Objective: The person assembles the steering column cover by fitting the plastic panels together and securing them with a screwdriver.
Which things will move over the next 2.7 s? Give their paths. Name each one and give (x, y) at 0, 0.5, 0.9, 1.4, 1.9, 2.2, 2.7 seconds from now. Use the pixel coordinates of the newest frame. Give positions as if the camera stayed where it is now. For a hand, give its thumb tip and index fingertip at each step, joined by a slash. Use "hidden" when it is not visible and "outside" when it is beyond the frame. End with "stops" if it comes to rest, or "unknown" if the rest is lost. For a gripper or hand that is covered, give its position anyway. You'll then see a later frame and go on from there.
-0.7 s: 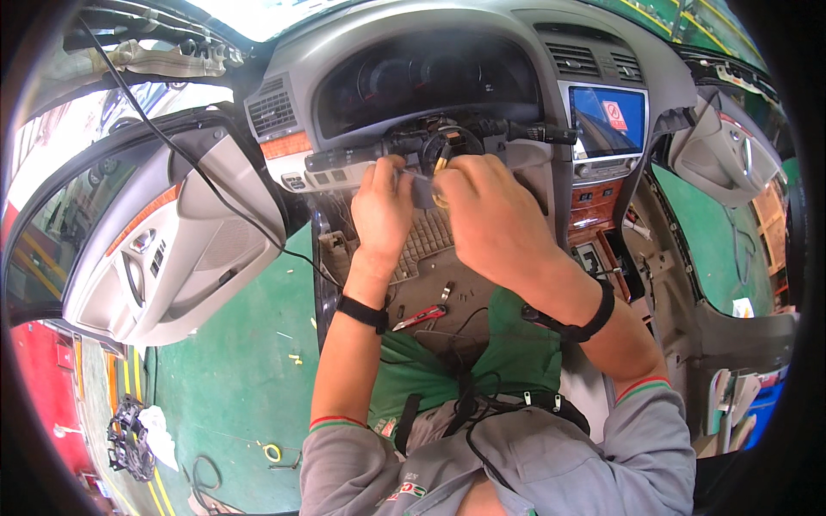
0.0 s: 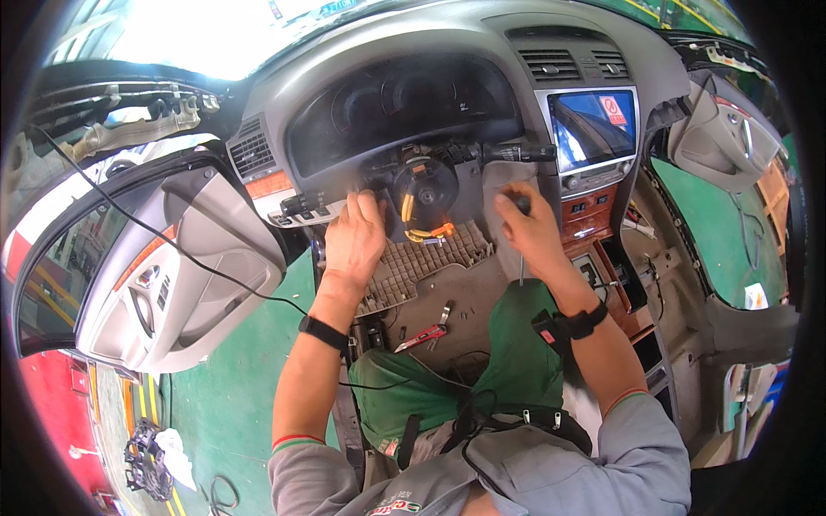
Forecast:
dark grey plastic steering column cover: (419, 224) (431, 221) (440, 214) (442, 212) (447, 211) (445, 220) (434, 226)
black-handled screwdriver: (521, 226) (496, 193) (499, 181) (499, 186) (504, 185) (501, 183) (502, 203)
left hand: (380, 205)/(367, 202) (382, 218)/(376, 203) (379, 224)/(377, 203) (379, 216)/(371, 199) (386, 199)/(377, 200) (366, 203)/(381, 218) (370, 241)/(379, 243)
right hand: (495, 204)/(499, 199) (468, 160)/(473, 164) (470, 158)/(479, 163) (468, 155)/(477, 163) (475, 153)/(484, 160) (474, 162)/(481, 164) (482, 186)/(485, 171)

